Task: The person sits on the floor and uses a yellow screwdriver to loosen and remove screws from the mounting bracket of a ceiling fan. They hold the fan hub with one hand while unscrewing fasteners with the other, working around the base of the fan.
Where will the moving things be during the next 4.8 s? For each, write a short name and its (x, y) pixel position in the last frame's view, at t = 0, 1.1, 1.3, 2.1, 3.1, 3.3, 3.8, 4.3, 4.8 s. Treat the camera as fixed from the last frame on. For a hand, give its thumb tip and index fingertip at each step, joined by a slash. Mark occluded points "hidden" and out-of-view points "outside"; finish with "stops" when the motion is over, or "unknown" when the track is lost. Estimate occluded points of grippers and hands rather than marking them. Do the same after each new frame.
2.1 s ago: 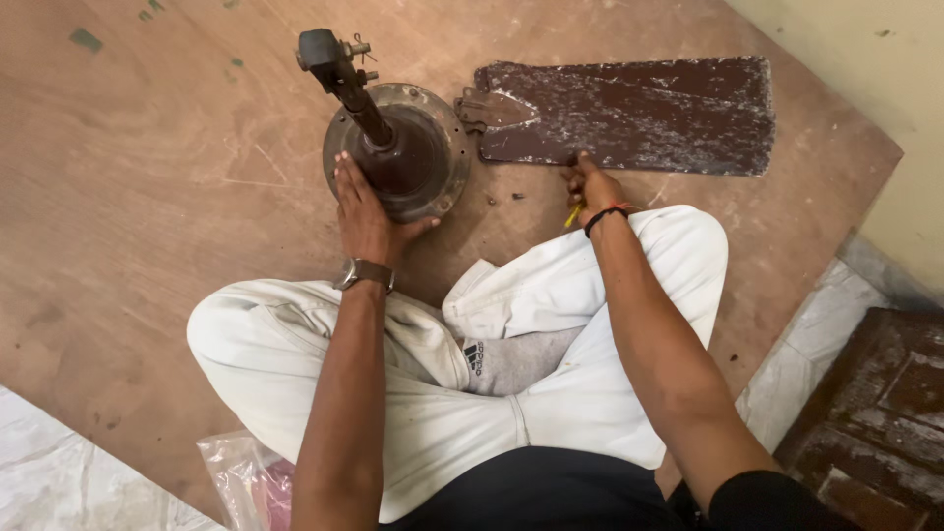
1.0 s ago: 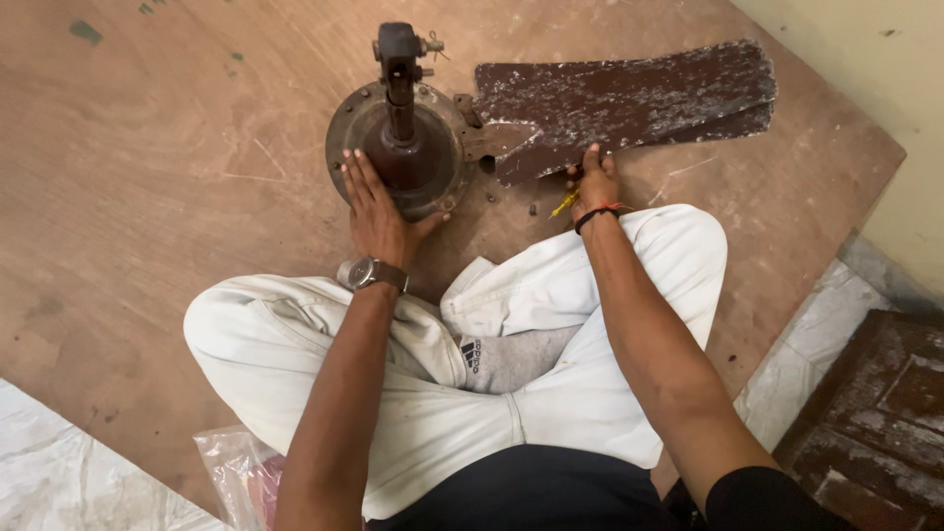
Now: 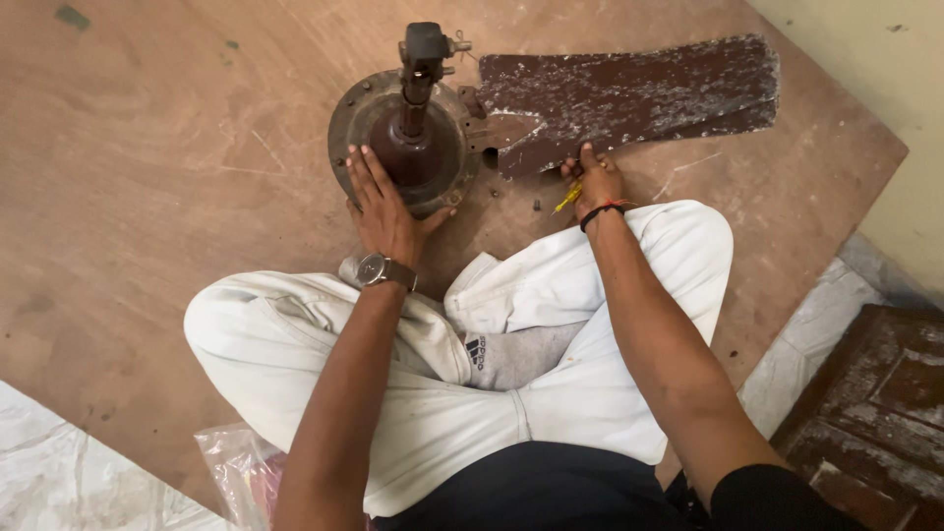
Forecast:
yellow screwdriver: (568, 196) (579, 201) (574, 230) (552, 218) hidden hidden hidden hidden hidden
right hand: (587, 142)/(588, 156) (614, 154)/(600, 161) (557, 172)/(558, 180) (518, 203)/(516, 200) (486, 147)/(479, 140) (486, 150)/(482, 146) (478, 149)/(482, 132) (473, 145)/(492, 141) (486, 155)/(480, 138)

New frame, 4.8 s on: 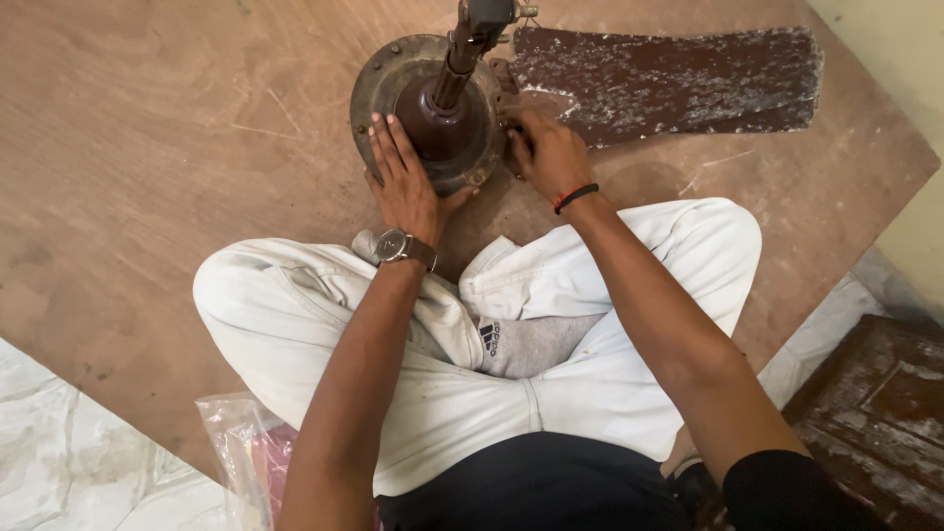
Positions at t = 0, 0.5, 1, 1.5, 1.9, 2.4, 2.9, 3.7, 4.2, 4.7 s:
yellow screwdriver: hidden hidden hidden hidden hidden (524, 194) (530, 191) (564, 176) hidden hidden
right hand: (514, 133)/(509, 114) (520, 158)/(530, 158) (520, 181)/(528, 176) (520, 186)/(529, 178) (514, 194)/(512, 184) (515, 197)/(515, 186) (517, 191)/(513, 180) (537, 122)/(534, 112) (509, 99)/(503, 88) (502, 99)/(512, 91)

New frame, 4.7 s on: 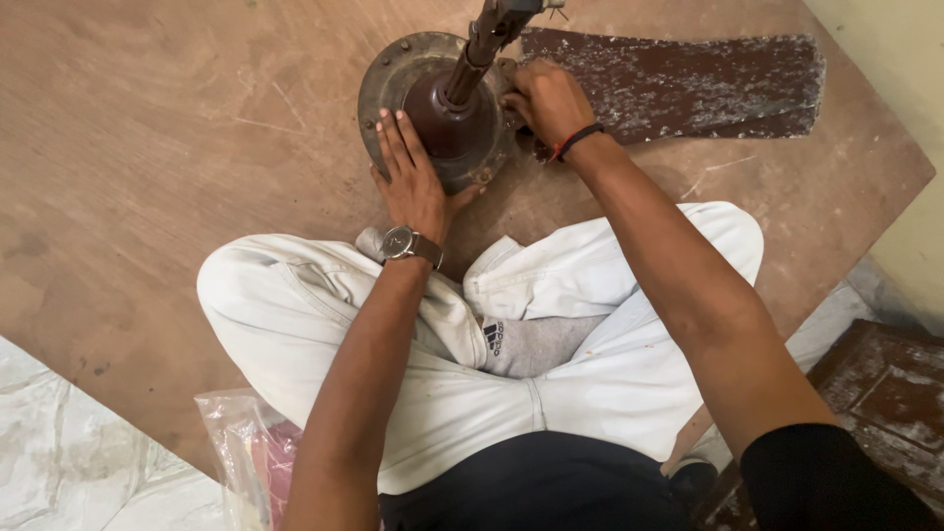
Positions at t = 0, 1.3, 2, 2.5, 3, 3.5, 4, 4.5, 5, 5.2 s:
right hand: (508, 97)/(518, 88) (517, 219)/(503, 189) (548, 101)/(553, 79) (544, 105)/(548, 90) (546, 111)/(541, 69) (535, 107)/(554, 89) (539, 113)/(551, 73) (528, 104)/(560, 81) (538, 113)/(548, 82) (534, 103)/(559, 87)

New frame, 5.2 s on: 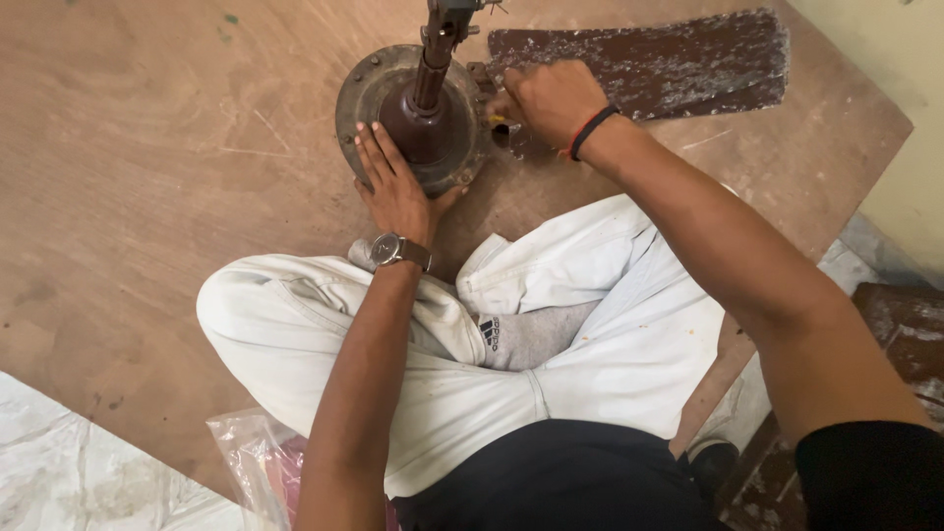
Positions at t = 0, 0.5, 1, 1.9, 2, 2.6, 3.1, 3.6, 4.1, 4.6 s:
yellow screwdriver: (499, 115) (501, 109) (498, 117) (504, 106) (503, 110) (502, 118) (497, 117) (508, 117) (496, 115) (513, 90)
right hand: (500, 103)/(522, 86) (499, 120)/(517, 79) (500, 108)/(527, 87) (501, 111)/(517, 80) (507, 103)/(516, 78) (503, 112)/(520, 95) (503, 121)/(503, 99) (514, 116)/(523, 94) (510, 126)/(503, 109) (532, 92)/(523, 77)

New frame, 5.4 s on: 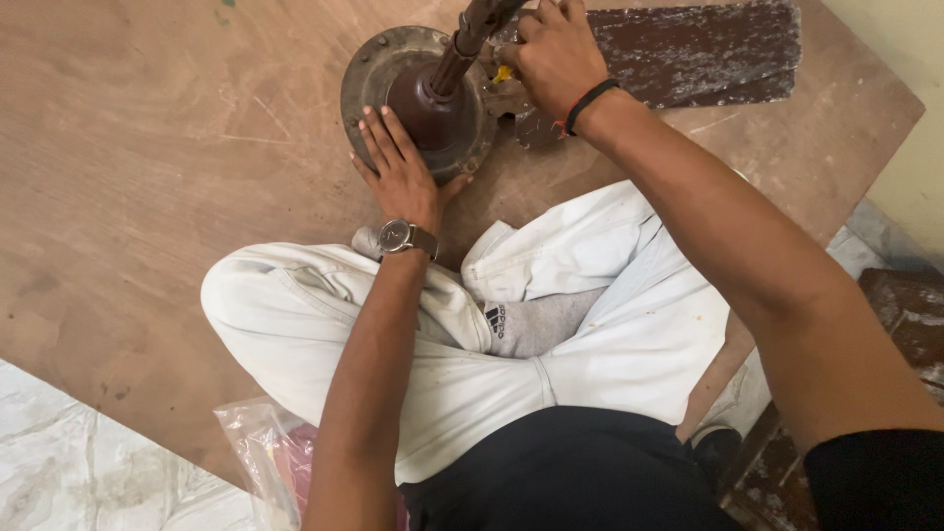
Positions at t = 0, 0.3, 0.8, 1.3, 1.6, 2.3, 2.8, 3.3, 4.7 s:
right hand: (519, 65)/(511, 64) (519, 69)/(510, 66) (521, 64)/(515, 62) (515, 69)/(517, 41) (502, 61)/(509, 38) (506, 74)/(510, 56) (490, 64)/(525, 58) (500, 67)/(524, 40) (495, 71)/(526, 52)

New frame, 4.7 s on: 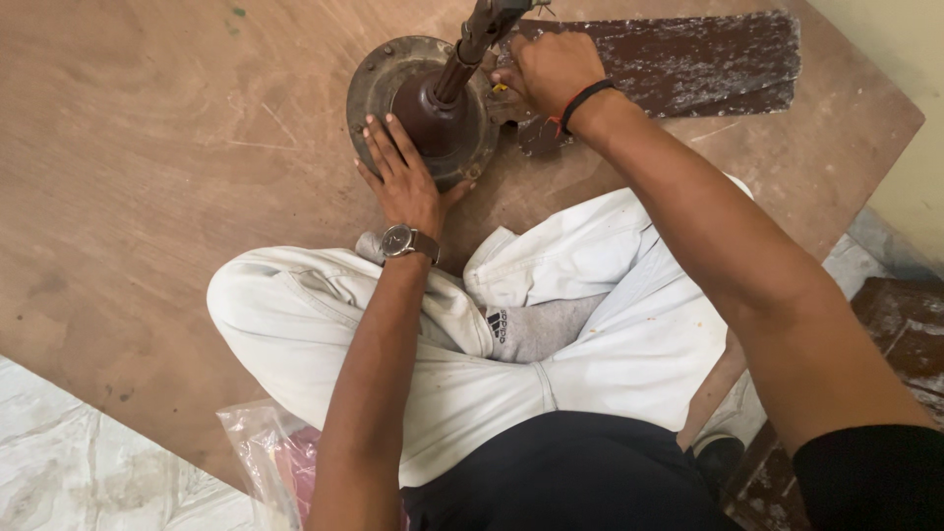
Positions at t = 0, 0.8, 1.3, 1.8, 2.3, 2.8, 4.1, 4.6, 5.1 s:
worn brown fan blade: (649, 65) (649, 65) (649, 65) (649, 65) (649, 65) (649, 65) (678, 13) outside outside
yellow screwdriver: (500, 87) (506, 82) (503, 86) (507, 82) (504, 81) (499, 87) (511, 186) stops
left hand: (472, 186)/(383, 117) (471, 188)/(382, 118) (471, 188)/(384, 118) (472, 187)/(385, 117) (472, 187)/(386, 116) (473, 184)/(386, 116) (468, 186)/(386, 123) (465, 198)/(392, 139) (470, 203)/(400, 153)
right hand: (500, 78)/(530, 59) (510, 80)/(517, 52) (503, 71)/(526, 54) (503, 92)/(521, 60) (503, 78)/(515, 63) (487, 60)/(526, 67) (518, 186)/(519, 190) stops

